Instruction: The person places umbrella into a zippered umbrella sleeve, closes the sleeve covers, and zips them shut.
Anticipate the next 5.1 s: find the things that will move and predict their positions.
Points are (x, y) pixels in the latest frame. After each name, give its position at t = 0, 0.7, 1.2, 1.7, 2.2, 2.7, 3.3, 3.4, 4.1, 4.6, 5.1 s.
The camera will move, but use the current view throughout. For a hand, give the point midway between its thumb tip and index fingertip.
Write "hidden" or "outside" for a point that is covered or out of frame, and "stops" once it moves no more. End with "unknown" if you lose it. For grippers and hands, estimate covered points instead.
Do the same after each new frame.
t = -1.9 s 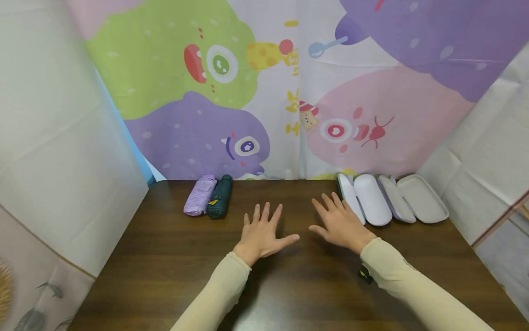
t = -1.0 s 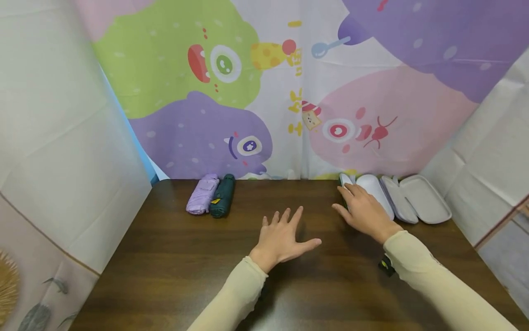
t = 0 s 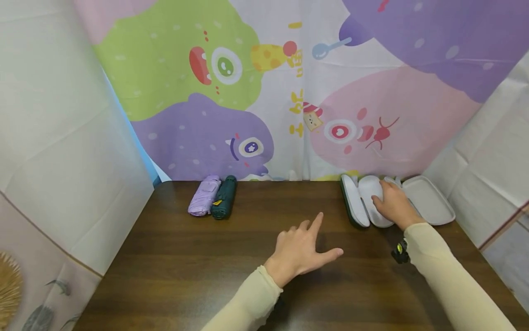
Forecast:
dark green zippered umbrella case with white lining: (366, 200) (366, 200) (366, 201) (365, 201) (362, 208) (357, 212) (346, 217) (344, 218) (337, 223) (335, 224) (331, 230)
left hand: (325, 227) (327, 229) (329, 232) (327, 229) (327, 223) (327, 220) (322, 217) (321, 217) (314, 223) (312, 228) (307, 233)
right hand: (368, 187) (375, 196) (380, 201) (382, 206) (376, 209) (370, 211) (360, 215) (358, 216) (350, 219) (349, 217) (342, 214)

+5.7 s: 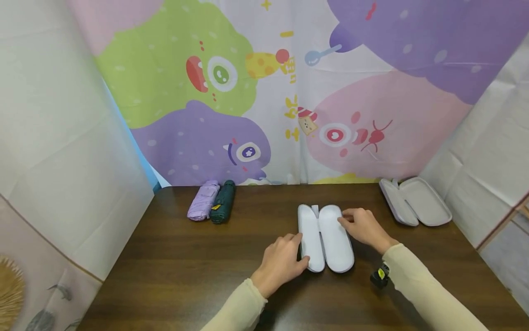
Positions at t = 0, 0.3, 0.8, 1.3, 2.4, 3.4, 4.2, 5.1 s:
dark green zippered umbrella case with white lining: (324, 238) (320, 242) (313, 245) (307, 249) (297, 258) (297, 263) stops
left hand: (300, 242) (297, 244) (292, 235) (285, 234) (273, 229) (273, 235) (267, 230) (250, 218)
right hand: (334, 213) (330, 215) (325, 219) (319, 222) (312, 229) stops

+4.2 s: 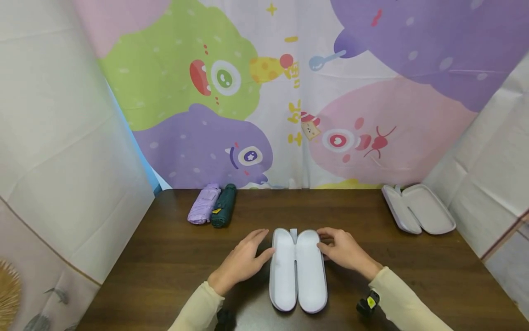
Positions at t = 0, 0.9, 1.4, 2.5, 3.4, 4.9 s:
dark green folded umbrella: (224, 206) (224, 206) (224, 206) (226, 202) (231, 209) (232, 215)
left hand: (269, 235) (251, 223) (240, 208) (229, 205) (230, 211) (230, 218)

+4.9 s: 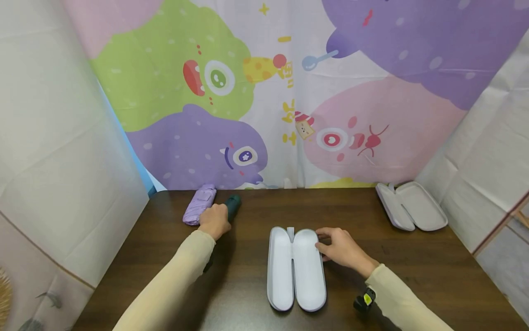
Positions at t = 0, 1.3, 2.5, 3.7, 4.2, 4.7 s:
dark green zippered umbrella case with white lining: (295, 268) (296, 263) (295, 262) (292, 260) stops
dark green folded umbrella: (227, 215) (238, 226) (258, 228) (275, 250) (274, 253) (277, 255)
left hand: (226, 218) (236, 226) (256, 229) (274, 249) (274, 255) (274, 240)

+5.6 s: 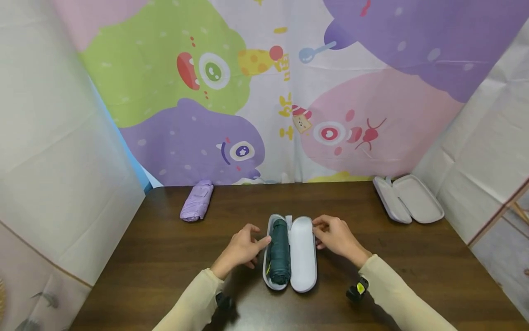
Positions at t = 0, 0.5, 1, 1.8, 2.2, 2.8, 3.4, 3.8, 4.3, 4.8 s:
right hand: (307, 224) (309, 227) (307, 230) (300, 231) (297, 230) (293, 231) (290, 231) (288, 232) (286, 233) (283, 235)

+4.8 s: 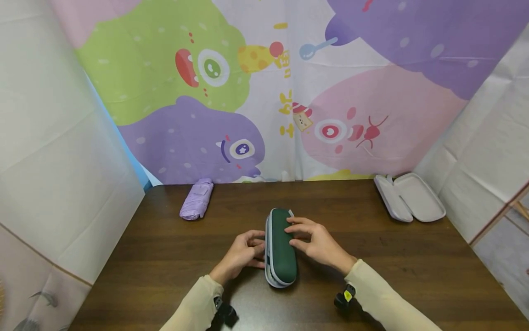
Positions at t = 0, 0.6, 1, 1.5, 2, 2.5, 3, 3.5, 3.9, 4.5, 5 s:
left hand: (265, 236) (265, 236) (266, 237) (265, 226) (276, 224) (277, 229) stops
right hand: (283, 234) (280, 235) (280, 236) (278, 235) (278, 231) (286, 222) (286, 229) (287, 231) (288, 231) stops

